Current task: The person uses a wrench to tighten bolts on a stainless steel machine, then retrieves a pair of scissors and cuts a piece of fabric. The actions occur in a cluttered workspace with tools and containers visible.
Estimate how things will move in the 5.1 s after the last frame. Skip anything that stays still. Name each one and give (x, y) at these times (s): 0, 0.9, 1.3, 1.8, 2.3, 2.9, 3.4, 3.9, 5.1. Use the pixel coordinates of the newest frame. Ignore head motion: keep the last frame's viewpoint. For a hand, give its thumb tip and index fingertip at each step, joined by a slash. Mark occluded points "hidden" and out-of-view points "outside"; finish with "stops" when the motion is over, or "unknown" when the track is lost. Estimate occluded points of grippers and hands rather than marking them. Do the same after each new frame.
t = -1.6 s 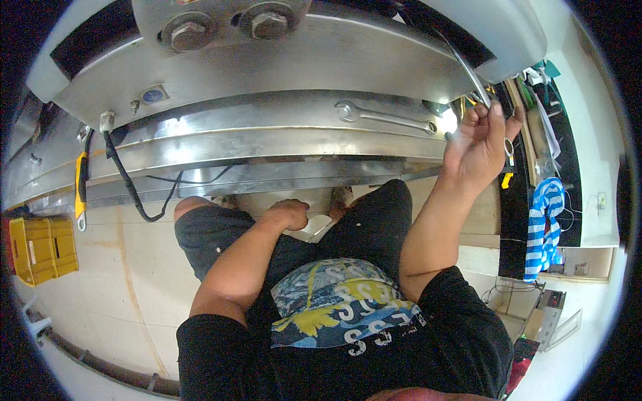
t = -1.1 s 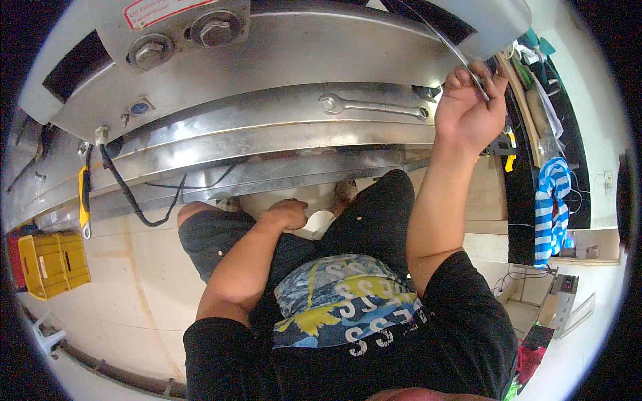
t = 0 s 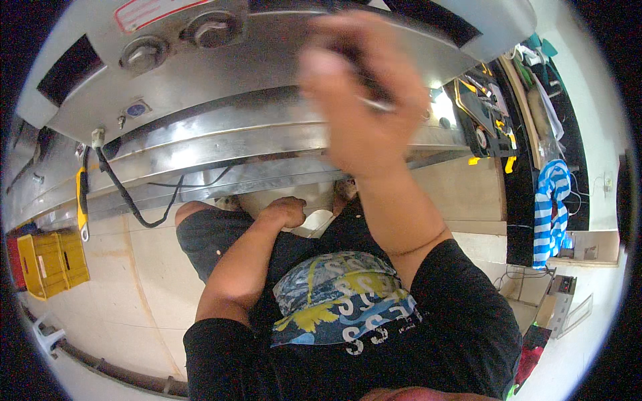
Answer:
silver combination wrench: (363, 76) (456, 49) (321, 63) (461, 60) (459, 52) (448, 46) (427, 68) (464, 60) (334, 58)
right hand: (321, 63)/outside (491, 71)/(493, 53) (297, 37)/(314, 3) (495, 101)/(509, 77) (495, 76)/(497, 59) (478, 57)/(485, 50) (450, 101)/(480, 75) (497, 94)/(502, 77) (313, 48)/(325, 38)

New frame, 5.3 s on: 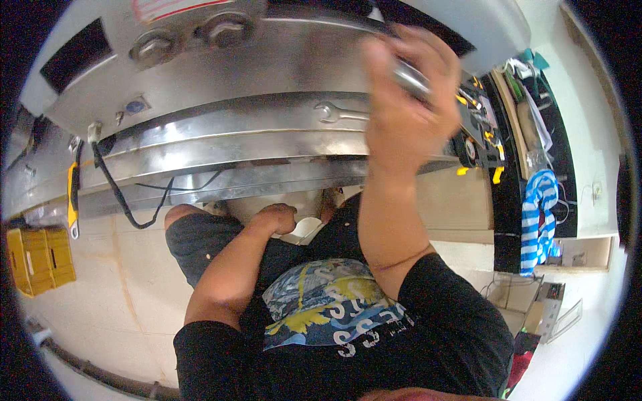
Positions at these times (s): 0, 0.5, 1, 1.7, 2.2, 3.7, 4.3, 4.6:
silver combination wrench: (403, 72) (458, 72) (452, 56) (425, 73) (447, 60) (449, 58) (334, 89) (434, 68)
right hand: (368, 49)/(388, 46) (489, 102)/(497, 87) (480, 82)/(484, 70) (448, 102)/(454, 90) (477, 87)/(475, 74) (476, 84)/(487, 69) (308, 59)/(307, 48) (446, 114)/(477, 90)

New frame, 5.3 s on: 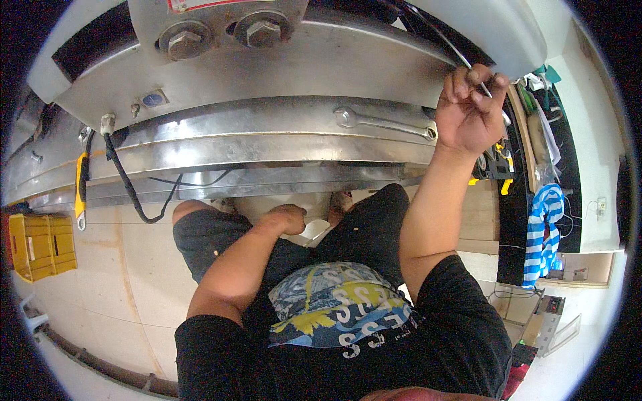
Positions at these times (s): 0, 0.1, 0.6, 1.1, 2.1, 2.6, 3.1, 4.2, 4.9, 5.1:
silver combination wrench: (466, 64) (464, 64) (471, 76) (470, 90) (470, 75) (475, 80) (468, 70) (471, 77) (406, 78) (473, 91)
right hand: (479, 102)/(501, 79) (477, 104)/(497, 84) (503, 102)/(508, 89) (498, 110)/(503, 84) (498, 94)/(507, 79) (505, 103)/(511, 89) (499, 90)/(505, 71) (499, 101)/(510, 84) (439, 109)/(452, 83) (516, 133)/(521, 109)

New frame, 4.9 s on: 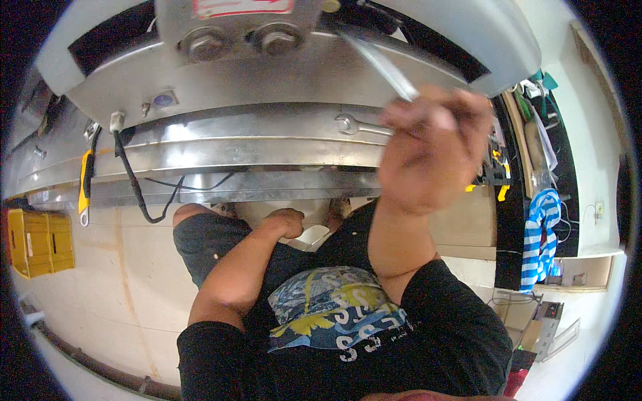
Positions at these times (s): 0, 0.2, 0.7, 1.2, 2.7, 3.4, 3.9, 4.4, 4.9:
silver combination wrench: (406, 88) (470, 99) (467, 85) (471, 87) (468, 86) (410, 82) (471, 91) (460, 81) (464, 95)
right hand: (437, 116)/(448, 92) (511, 138)/(516, 116) (497, 105)/(501, 89) (501, 108)/(507, 90) (495, 113)/(507, 91) (422, 95)/(443, 71) (501, 114)/(508, 100) (484, 95)/(493, 80) (488, 123)/(505, 93)

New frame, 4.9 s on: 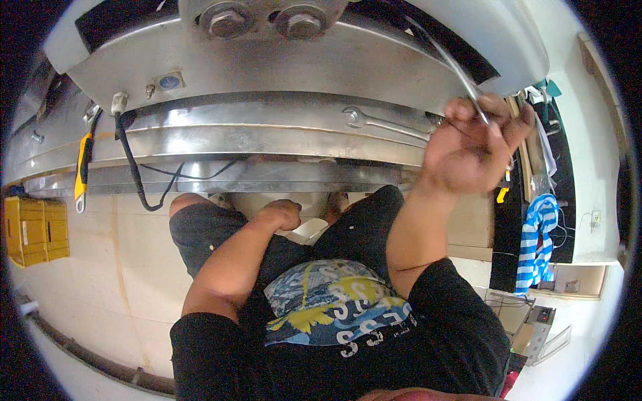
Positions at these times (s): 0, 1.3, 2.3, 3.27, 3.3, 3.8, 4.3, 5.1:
silver combination wrench: (472, 95) (484, 107) (403, 80) (472, 85) (470, 83) (469, 78) (462, 84) (434, 227)
left hand: (297, 221)/(298, 210) (298, 222)/(299, 212) (299, 223)/(301, 212) (293, 221)/(299, 212) (294, 221)/(299, 212) (297, 220)/(301, 214) (298, 221)/(301, 214) (312, 204)/(311, 194)
right hand: (495, 123)/(512, 97) (514, 140)/(520, 115) (388, 65)/(396, 50) (483, 122)/(500, 106) (483, 121)/(500, 105) (480, 112)/(499, 97) (453, 99)/(470, 82) (456, 244)/(433, 236)

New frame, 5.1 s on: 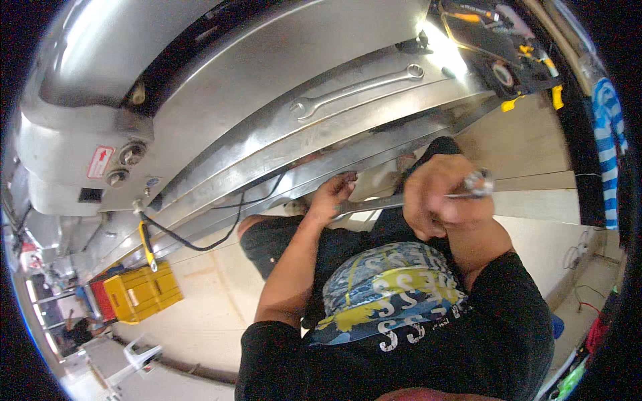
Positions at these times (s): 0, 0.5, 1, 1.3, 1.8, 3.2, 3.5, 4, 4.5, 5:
silver combination wrench: (416, 199) (384, 174) (350, 152) (381, 110) (409, 15) outside outside outside outside outside
left hand: (352, 187)/(352, 176) (380, 187)/(387, 183) (364, 156)/(366, 123) (376, 106)/(386, 96) (354, 83)/(362, 60) (350, 197)/(350, 186) (353, 198)/(353, 187) stops
right hand: (457, 217)/(420, 211) (387, 175)/(375, 149) (396, 212)/(395, 198) (461, 191)/(457, 140) (452, 49)/(445, 19) (387, 8)/outside (452, 5)/outside outside outside outside

